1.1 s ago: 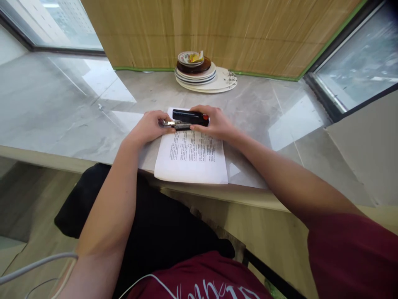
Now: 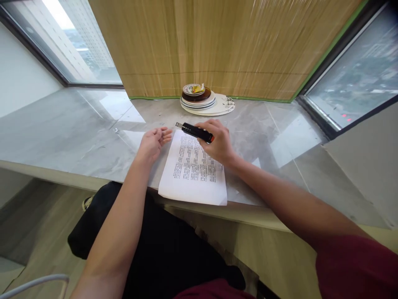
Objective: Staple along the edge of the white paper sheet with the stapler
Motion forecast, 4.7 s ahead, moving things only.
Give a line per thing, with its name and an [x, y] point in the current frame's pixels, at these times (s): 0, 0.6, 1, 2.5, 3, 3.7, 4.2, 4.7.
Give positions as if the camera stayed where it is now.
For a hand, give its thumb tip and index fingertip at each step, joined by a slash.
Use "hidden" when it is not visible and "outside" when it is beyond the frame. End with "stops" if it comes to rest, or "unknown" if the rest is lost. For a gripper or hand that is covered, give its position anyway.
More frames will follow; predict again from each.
black stapler with orange button: [197, 133] [196, 141] [195, 139] [198, 142] [198, 142] [196, 141] [197, 141] [200, 139]
small strip of staples: hidden hidden [189, 144] [234, 126] [233, 126] [236, 126] stops
left hand: [163, 128]/[167, 129] [185, 134]/[189, 128] [194, 145]/[198, 139] [165, 136]/[170, 135] [168, 135]/[173, 134] [181, 139]/[186, 137] [183, 141]/[187, 139] [180, 141]/[180, 138]
right hand: [199, 138]/[193, 132] [191, 142]/[186, 135] [188, 147]/[186, 146] [235, 129]/[231, 127] [236, 128]/[230, 127] [197, 147]/[192, 138] [198, 147]/[192, 138] [201, 142]/[196, 134]

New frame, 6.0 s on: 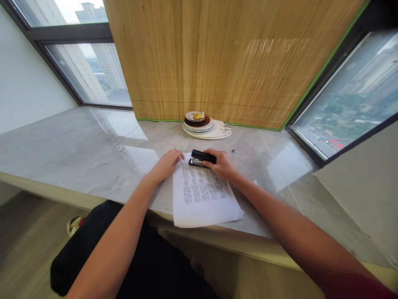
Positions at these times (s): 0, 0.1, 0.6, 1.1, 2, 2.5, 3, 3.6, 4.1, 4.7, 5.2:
black stapler with orange button: [203, 159] [202, 159] [203, 161] [203, 162] [231, 164] [226, 178] [225, 174] [224, 175] [223, 175] [222, 176] [219, 176]
white printed paper sheets: [203, 189] [203, 189] [202, 191] [198, 193] [191, 183] [188, 181] stops
left hand: [180, 158]/[184, 161] [180, 159]/[185, 161] [185, 166]/[186, 162] [187, 168]/[191, 161] [206, 183]/[207, 167] [208, 184]/[211, 172] [203, 191]/[216, 186] stops
right hand: [204, 162]/[201, 155] [203, 163]/[200, 156] [204, 166]/[200, 158] [204, 168]/[203, 163] [234, 170]/[227, 164] [230, 184]/[223, 181] [223, 180]/[222, 177] [225, 180]/[223, 178] [225, 181]/[222, 179] [218, 181]/[219, 178] [218, 180]/[218, 176]

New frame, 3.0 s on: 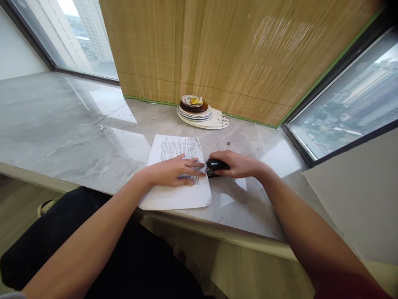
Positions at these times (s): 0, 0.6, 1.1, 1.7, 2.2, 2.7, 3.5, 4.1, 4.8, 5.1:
black stapler with orange button: [218, 167] [216, 168] [215, 168] [214, 168] [211, 168] [217, 167] [170, 143] [229, 162] [183, 147] [155, 143]
white printed paper sheets: [177, 172] [176, 173] [176, 173] [176, 173] [176, 173] [176, 173] [174, 174] [229, 193] [179, 175] [155, 169]
left hand: [193, 183]/[207, 179] [192, 184]/[205, 182] [192, 184]/[203, 181] [192, 184]/[204, 181] [192, 185]/[204, 181] [191, 185]/[205, 178] [155, 129]/[158, 137] [160, 133]/[160, 142] [143, 125]/[146, 133] [134, 121]/[139, 128]
right hand: [215, 173]/[215, 170] [217, 174]/[215, 171] [217, 174]/[214, 172] [209, 173]/[211, 171] [209, 173]/[209, 169] [214, 177]/[213, 171] [172, 148]/[176, 146] [237, 147]/[233, 154] [183, 143]/[185, 136] [158, 137]/[155, 130]

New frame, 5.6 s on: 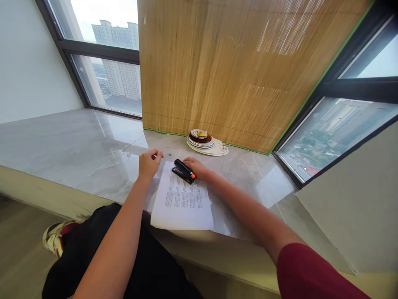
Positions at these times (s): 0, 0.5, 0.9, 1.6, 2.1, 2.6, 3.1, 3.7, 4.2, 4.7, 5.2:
black stapler with orange button: [184, 171] [202, 173] [200, 173] [202, 174] [202, 174] [202, 174] [201, 171] [202, 171] [202, 171] [209, 170] [207, 172]
white printed paper sheets: [183, 196] [202, 198] [204, 198] stops
left hand: [162, 152]/[164, 158] [184, 182]/[186, 175] [186, 182]/[185, 174] [187, 182]/[187, 175] [187, 183]/[187, 175] [188, 179]/[187, 166] [180, 168]/[186, 166] [180, 169]/[186, 165] [180, 168]/[188, 165] [182, 169]/[188, 165] [186, 172]/[188, 169]
right hand: [185, 171]/[180, 170] [209, 164]/[205, 164] [204, 177]/[202, 170] [217, 168]/[221, 177] [216, 170]/[223, 175] [204, 175]/[203, 169] [208, 174]/[201, 173] [207, 177]/[200, 177] [207, 177]/[200, 177] [209, 172]/[209, 166] [205, 172]/[206, 163]

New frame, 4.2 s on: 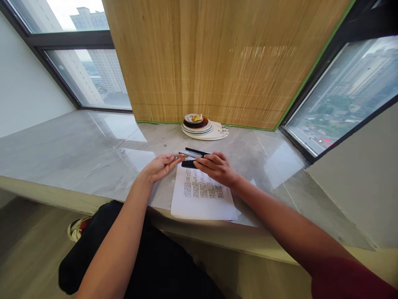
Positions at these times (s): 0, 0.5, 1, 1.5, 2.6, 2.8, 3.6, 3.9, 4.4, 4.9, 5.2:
black stapler with orange button: [196, 159] [205, 156] [203, 159] stops
small strip of staples: hidden [177, 158] [179, 162] [190, 167] [191, 170] [192, 171] [224, 148] [226, 151] [225, 147] stops
left hand: [174, 158]/[182, 154] [176, 159]/[182, 155] [180, 162]/[182, 159] [192, 170]/[192, 167] [195, 172]/[191, 169] [195, 172]/[191, 168] [175, 161]/[175, 161] [165, 157]/[168, 152] [162, 155]/[166, 153] [166, 154]/[168, 154] [170, 153]/[172, 154]
right hand: [202, 164]/[193, 166] [205, 159]/[206, 153] [200, 160]/[200, 150] [191, 171]/[189, 168] [193, 172]/[192, 176] [193, 171]/[194, 177] [224, 148]/[223, 149] [229, 151]/[226, 151] [225, 147]/[221, 146] [213, 150]/[210, 152] [208, 151]/[205, 151]

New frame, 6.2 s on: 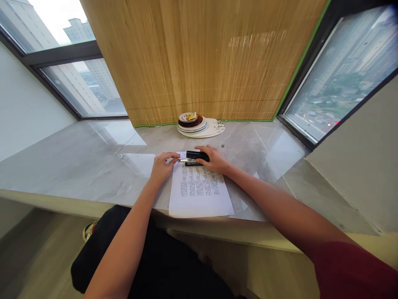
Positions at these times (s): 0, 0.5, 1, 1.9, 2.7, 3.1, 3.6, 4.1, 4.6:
left hand: [177, 158]/[180, 157] [185, 162]/[183, 155] stops

